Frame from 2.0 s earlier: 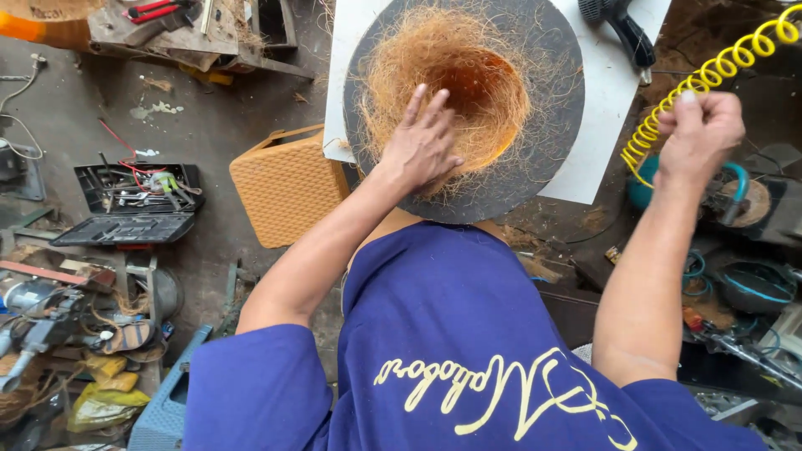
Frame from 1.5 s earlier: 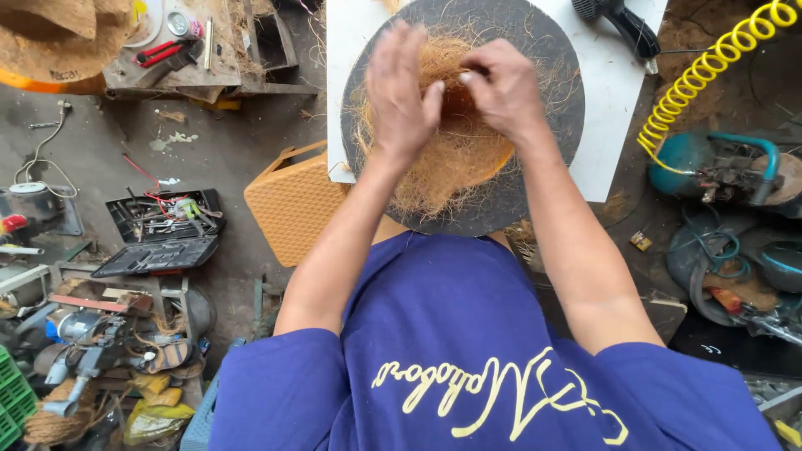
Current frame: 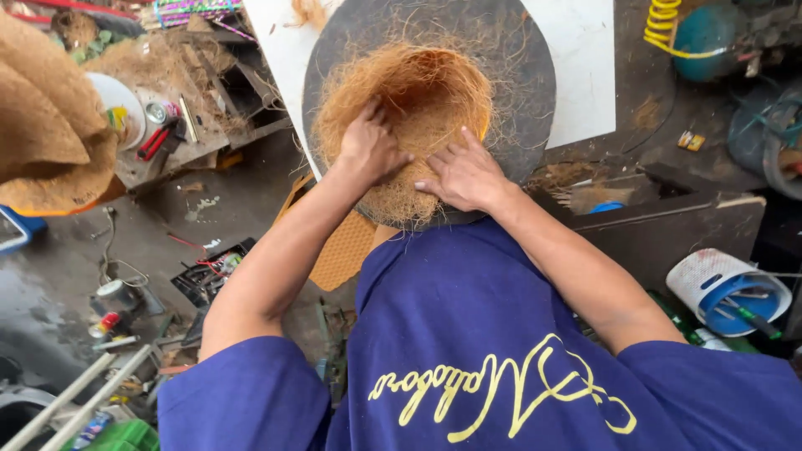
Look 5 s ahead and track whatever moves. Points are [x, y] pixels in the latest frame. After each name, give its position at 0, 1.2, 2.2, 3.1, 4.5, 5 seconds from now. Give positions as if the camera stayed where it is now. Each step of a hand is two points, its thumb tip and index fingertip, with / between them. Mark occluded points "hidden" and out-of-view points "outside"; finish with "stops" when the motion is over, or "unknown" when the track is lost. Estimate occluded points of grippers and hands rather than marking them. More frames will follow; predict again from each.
left hand: [413, 159]/[388, 139] [710, 385]/[738, 351] [576, 298]/[581, 284] outside unknown
right hand: [412, 180]/[430, 163] [672, 293]/[654, 275] outside outside outside outside

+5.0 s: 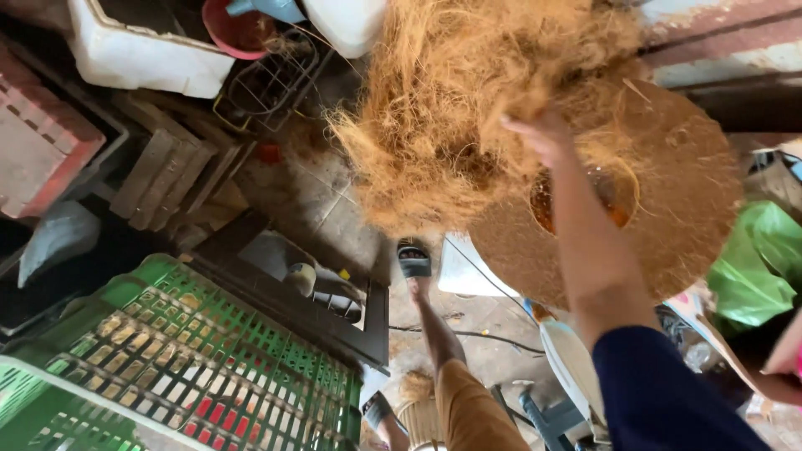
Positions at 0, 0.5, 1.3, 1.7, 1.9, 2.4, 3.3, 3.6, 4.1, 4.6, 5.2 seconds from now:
large bundle of coconut fiber: [520, 100] [559, 149] outside outside outside outside outside outside outside outside outside
right hand: [499, 122]/[520, 85] [518, 126]/[517, 117] outside outside outside outside outside outside outside outside outside

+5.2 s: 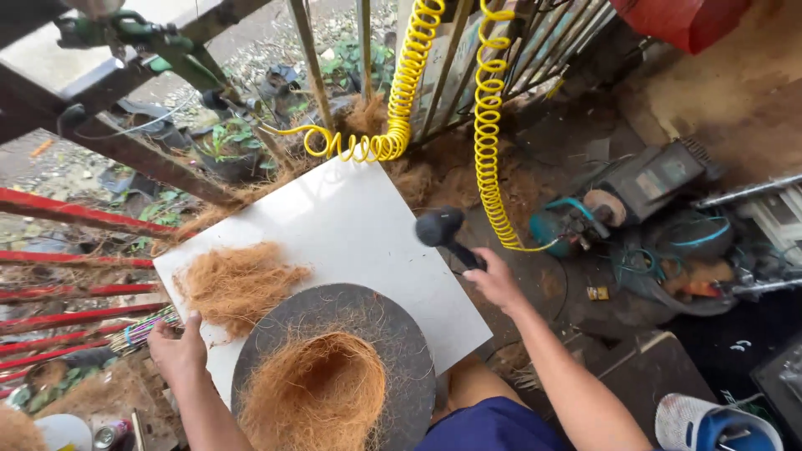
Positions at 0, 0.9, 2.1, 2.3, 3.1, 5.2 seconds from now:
black hair dryer: [446, 234] outside outside outside outside hidden
left hand: [194, 315]/[163, 325] [619, 164]/[598, 144] outside outside outside [519, 284]/[495, 274]
right hand: [468, 273]/[469, 255] outside outside outside outside [536, 22]/[521, 37]

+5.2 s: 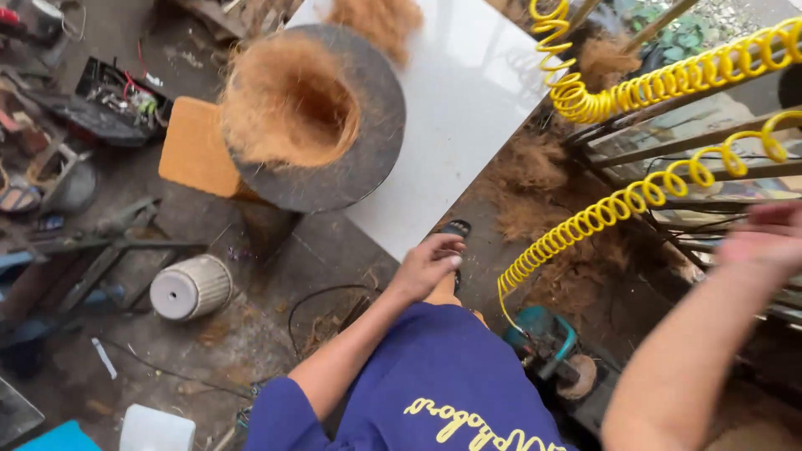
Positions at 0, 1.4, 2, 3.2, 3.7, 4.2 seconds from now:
large bundle of coconut fiber: [376, 20] outside outside outside outside [365, 26]
small tuft of coconut fiber: hidden hidden hidden [513, 74] [531, 90] [334, 94]
left hand: [458, 260]/[462, 237] [240, 2]/outside outside [455, 57]/[497, 15] [441, 43]/[471, 9] [306, 89]/[314, 68]
right hand: outside/[783, 205] [384, 31]/[392, 31] [447, 11]/outside [519, 69]/[521, 69] [540, 101]/[544, 89] [358, 108]/[366, 111]

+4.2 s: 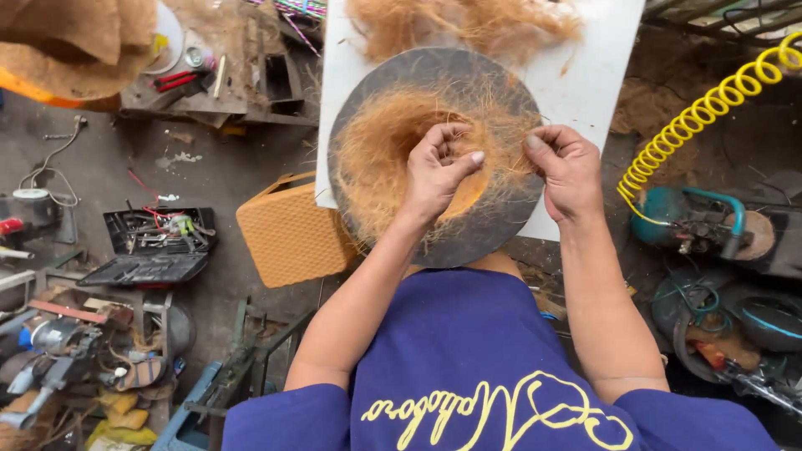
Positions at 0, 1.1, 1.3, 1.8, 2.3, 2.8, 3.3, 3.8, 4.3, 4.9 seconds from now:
large bundle of coconut fiber: [445, 23] [445, 23] [445, 23] [445, 23] [445, 23] [445, 23] [445, 23] [445, 23] [445, 23] outside
small tuft of coconut fiber: [499, 140] [435, 149] [432, 134] [461, 123] [462, 119] [457, 110] [458, 107] [456, 102] [457, 101] hidden
left hand: [480, 156]/[466, 126] [416, 159]/[405, 145] [385, 166]/[366, 157] [444, 126]/[452, 116] [475, 142]/[476, 147] [468, 122]/[474, 122] [461, 124]/[467, 119] [456, 120]/[464, 113] [452, 115]/[459, 111] outside
right hand: [528, 138]/[533, 135] [468, 162]/[468, 162] [476, 131]/[475, 131] [480, 120]/[477, 123] [480, 113]/[489, 90] [499, 80]/[493, 77] [551, 101]/[551, 105] [479, 97]/[483, 106] [711, 106]/[717, 105] outside

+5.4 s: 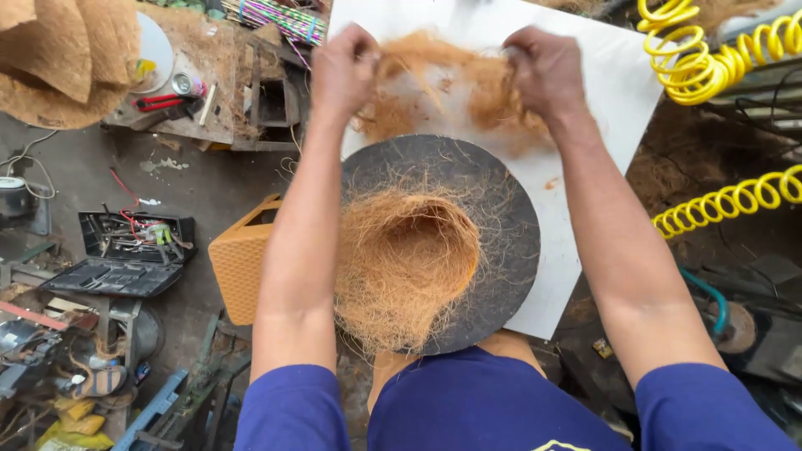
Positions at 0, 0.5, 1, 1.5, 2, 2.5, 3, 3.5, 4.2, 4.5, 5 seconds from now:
large bundle of coconut fiber: [432, 78] [394, 51] [394, 55] [410, 49] stops
small tuft of coconut fiber: hidden [543, 97] [519, 87] [517, 75] [556, 112] [556, 128] [589, 136] [797, 211] [702, 294] [729, 331] [690, 299]
left hand: [370, 54]/[373, 57] [353, 17]/[355, 23] [393, 50]/[348, 36] [469, 70]/[454, 11] [509, 96]/[508, 101] [510, 91]/[523, 98] [515, 70]/[527, 85] [404, 56]/outside [627, 232]/[610, 253] [404, 54]/[418, 73] [594, 350]/[606, 287]
right hand: [515, 54]/[500, 49] [630, 49]/[623, 47] [574, 113]/[573, 112] [535, 99]/[516, 99] [596, 91]/[603, 119] [563, 109]/[556, 103] [627, 144]/[621, 137] outside [736, 275]/[732, 258] [769, 314]/[779, 297] [739, 310]/[748, 296]

